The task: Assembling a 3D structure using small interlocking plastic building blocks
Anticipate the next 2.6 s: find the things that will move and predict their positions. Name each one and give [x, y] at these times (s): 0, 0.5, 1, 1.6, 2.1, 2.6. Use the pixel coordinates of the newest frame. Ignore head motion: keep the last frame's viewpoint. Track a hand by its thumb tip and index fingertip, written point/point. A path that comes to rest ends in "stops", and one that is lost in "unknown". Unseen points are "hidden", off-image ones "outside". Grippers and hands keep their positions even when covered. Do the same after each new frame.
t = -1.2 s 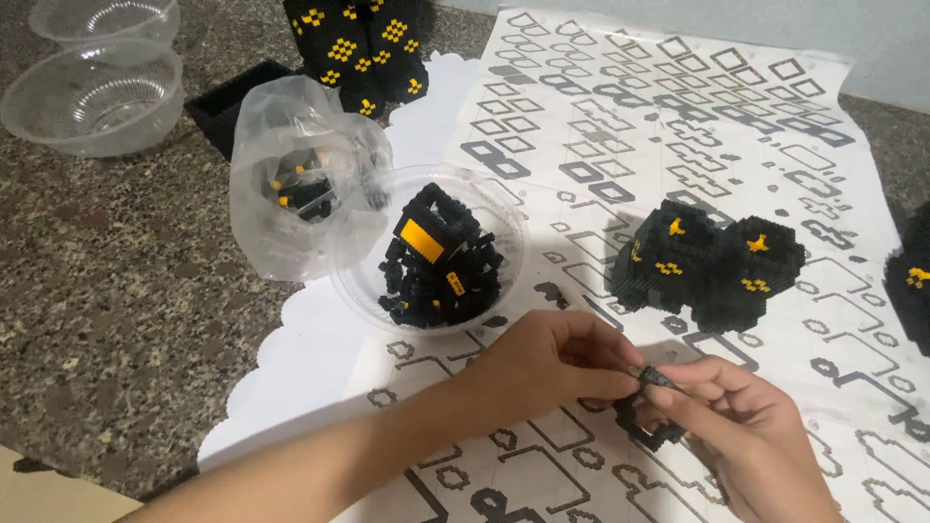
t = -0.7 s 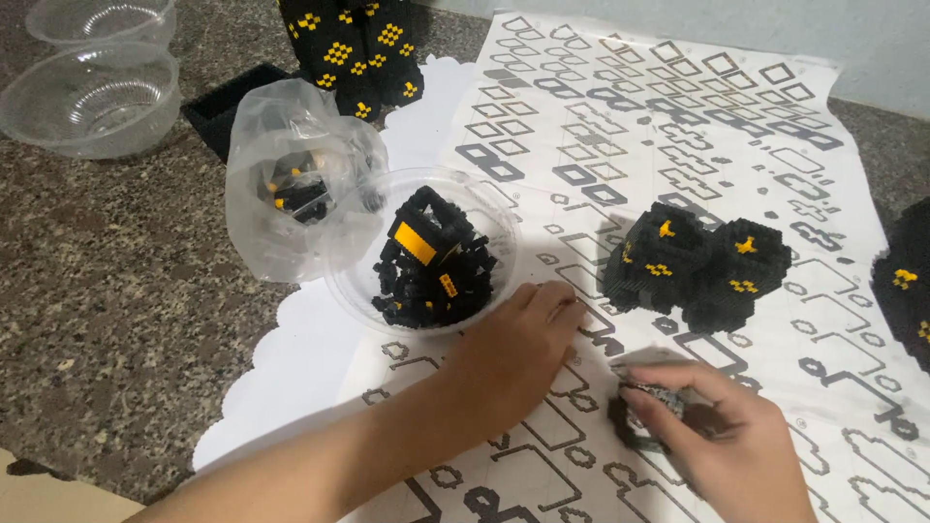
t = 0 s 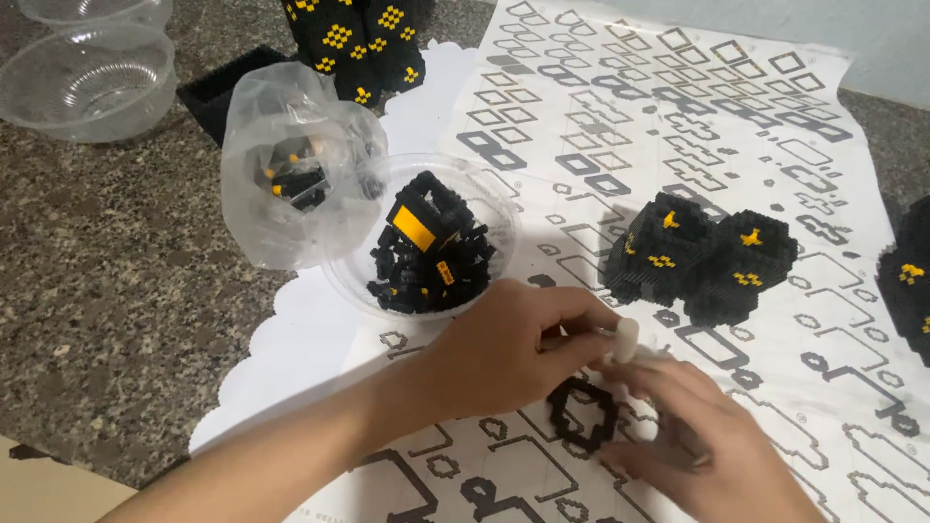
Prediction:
black ring-shaped block piece: [583, 414] [605, 413] [596, 403] [594, 409] [594, 409] [602, 405]
small gray glue tube: [671, 424] [694, 424] [680, 413] stops
small white cap: [625, 340] [617, 334] [629, 359] [633, 373] [654, 370] [620, 326]
left hand: [607, 340]/[613, 338] [597, 343]/[599, 336] [610, 357]/[634, 346] [622, 383]/[615, 375] [632, 378]/[649, 368] [575, 343]/[619, 314]
right hand: [610, 456]/[604, 376] [617, 469]/[632, 392] [604, 454]/[610, 347] [601, 455]/[610, 350] [607, 461]/[607, 371] [607, 455]/[616, 369]

